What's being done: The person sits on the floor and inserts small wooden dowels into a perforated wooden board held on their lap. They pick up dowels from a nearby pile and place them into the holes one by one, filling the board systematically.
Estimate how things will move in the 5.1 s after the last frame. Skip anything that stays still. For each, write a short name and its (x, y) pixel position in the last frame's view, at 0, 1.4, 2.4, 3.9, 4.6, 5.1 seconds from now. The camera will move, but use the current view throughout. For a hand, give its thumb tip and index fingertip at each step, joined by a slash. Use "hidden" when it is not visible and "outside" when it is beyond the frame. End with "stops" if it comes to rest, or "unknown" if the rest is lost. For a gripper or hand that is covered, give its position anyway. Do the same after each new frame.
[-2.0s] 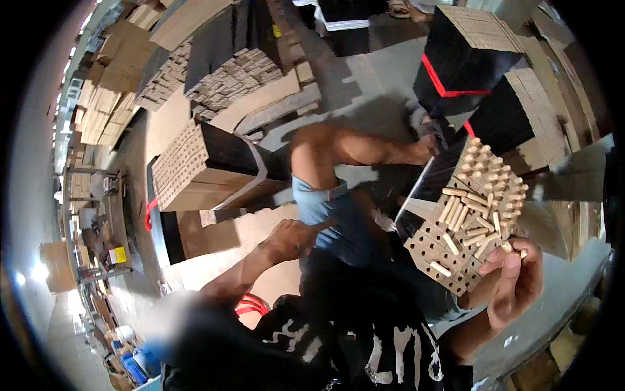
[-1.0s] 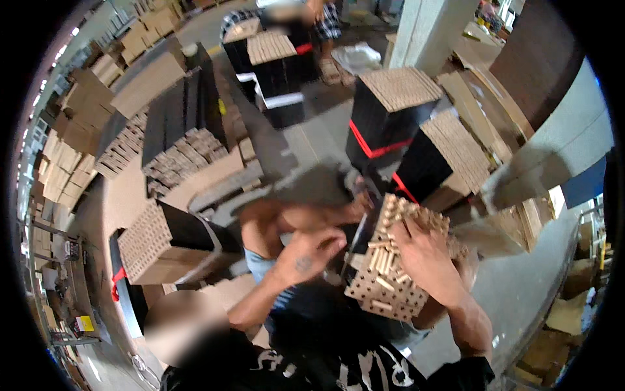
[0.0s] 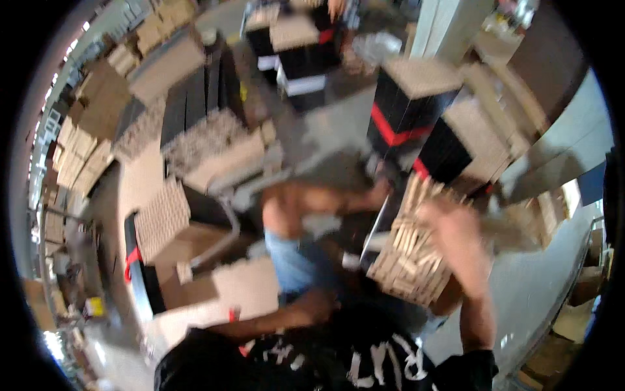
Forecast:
left hand: (337, 313)/(336, 307) (351, 303)/(349, 295) (342, 304)/(343, 297) (375, 214)/(379, 208) (375, 222)/(377, 216) (372, 223)/(373, 220)
right hand: (433, 222)/(431, 215) (350, 336)/(344, 314) (347, 332)/(342, 322) (413, 224)/(419, 215) (404, 250)/(403, 225) (409, 249)/(404, 222)

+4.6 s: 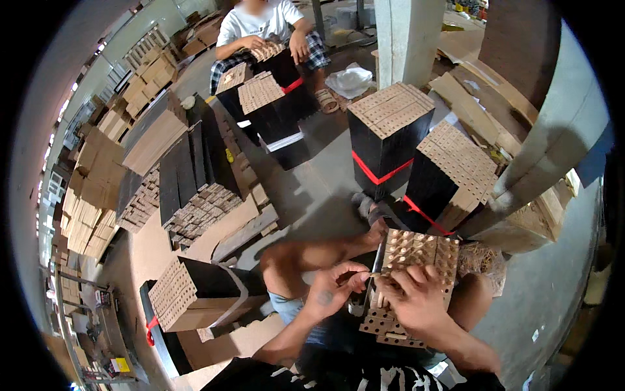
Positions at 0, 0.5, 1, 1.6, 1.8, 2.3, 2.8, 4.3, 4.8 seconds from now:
left hand: (362, 276)/(364, 270) (360, 278)/(362, 274) (354, 273)/(354, 269) (352, 277)/(352, 272) (358, 280)/(358, 275) (365, 282)/(367, 275) (377, 288)/(384, 278) (363, 269)/(367, 269) (396, 264)/(384, 223)
right hand: (392, 299)/(386, 277) (396, 298)/(386, 276) (419, 267)/(419, 258) (423, 284)/(420, 267) (421, 295)/(416, 270) (404, 288)/(391, 261) (408, 285)/(397, 257) (411, 286)/(409, 274) (418, 262)/(428, 259)

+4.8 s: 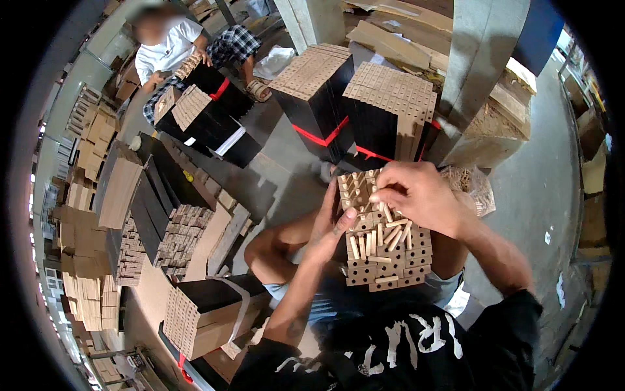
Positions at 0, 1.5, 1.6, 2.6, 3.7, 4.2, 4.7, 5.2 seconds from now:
left hand: (355, 211)/(335, 178) (361, 260)/(348, 234) (362, 259)/(349, 233) (368, 235)/(391, 211) (367, 210)/(366, 196) (376, 215)/(376, 205) (375, 222)/(375, 210) (367, 220)/(371, 212)
right hand: (374, 200)/(384, 193) (370, 238)/(368, 229) (370, 236)/(368, 226) (409, 205)/(402, 180) (394, 224)/(392, 214) (402, 226)/(392, 209) (422, 199)/(412, 180) (425, 206)/(426, 200)

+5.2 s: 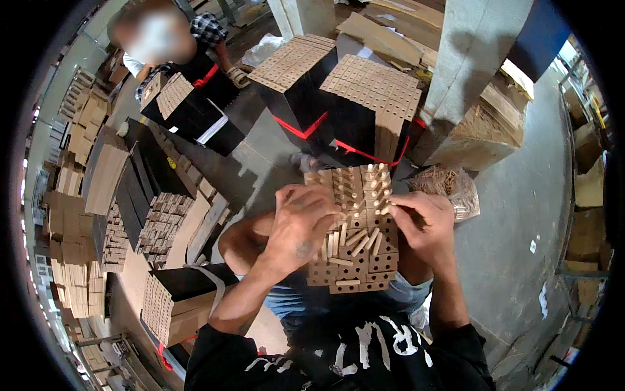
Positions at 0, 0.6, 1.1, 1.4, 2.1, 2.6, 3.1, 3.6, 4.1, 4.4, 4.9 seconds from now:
small wooden dowel: hidden hidden (313, 245) (317, 243) (303, 250) (299, 252) hidden hidden hidden hidden hidden
left hand: (333, 219)/(337, 211) (337, 223)/(345, 213) (321, 258)/(309, 237) (318, 256)/(313, 237) (292, 253)/(296, 245) (288, 240)/(290, 238) (321, 249)/(314, 230) (331, 251)/(323, 244) (319, 252)/(315, 242) (297, 243)/(295, 234) (307, 242)/(305, 237)
right hand: (396, 210)/(398, 204) (387, 243)/(380, 222) (371, 246)/(352, 222) (361, 239)/(334, 220) (366, 224)/(366, 215) (387, 241)/(365, 219) (354, 232)/(355, 220) (352, 218)/(344, 207) (352, 229)/(344, 219) (347, 237)/(344, 221) (349, 248)/(341, 221)

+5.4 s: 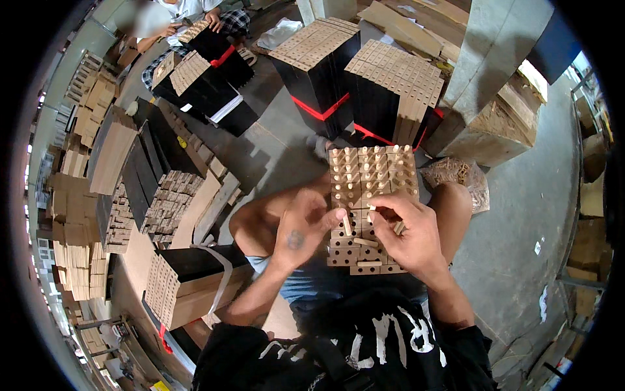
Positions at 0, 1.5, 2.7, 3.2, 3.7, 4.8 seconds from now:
small wooden dowel: (365, 242) (362, 246) (335, 235) (340, 232) hidden hidden
small wooden dowel: hidden hidden hidden (410, 229) (410, 229) (406, 211)
left hand: (343, 213)/(324, 217) (362, 257)/(360, 241) (321, 245)/(317, 237) (324, 242)/(326, 231) (362, 216)/(367, 203) (371, 221)/(377, 207)
right hand: (373, 217)/(372, 200) (372, 246)/(369, 234) (391, 233)/(367, 209) (424, 201)/(430, 194) (422, 214)/(420, 196) (413, 212)/(416, 202)

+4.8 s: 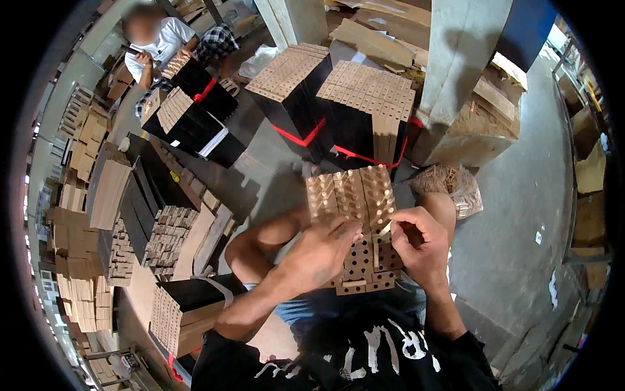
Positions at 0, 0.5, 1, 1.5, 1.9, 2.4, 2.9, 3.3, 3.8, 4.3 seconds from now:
small wooden dowel: (353, 283) (353, 283) (353, 283) (353, 283) (353, 283) (353, 283) (350, 283) (329, 275) (332, 263) (313, 265)
small wooden dowel: (376, 252) (376, 252) (376, 252) (376, 252) (382, 243) (389, 230) (392, 230) (385, 235) (392, 230) (392, 222)
left hand: (352, 242)/(356, 229) (346, 266)/(359, 235) (355, 257)/(368, 228) (310, 237)/(309, 226) (301, 260)/(301, 253) (338, 290)/(335, 274) (337, 287)/(338, 279) (308, 281)/(308, 277) (310, 272)/(315, 267) (294, 277)/(291, 271)
right hand: (393, 229)/(394, 218) (383, 237)/(383, 226) (390, 241)/(385, 228) (397, 250)/(386, 235) (377, 259)/(375, 244) (399, 231)/(401, 219) (401, 247)/(398, 231) (386, 264)/(384, 247) (395, 248)/(396, 232) (398, 257)/(396, 233)

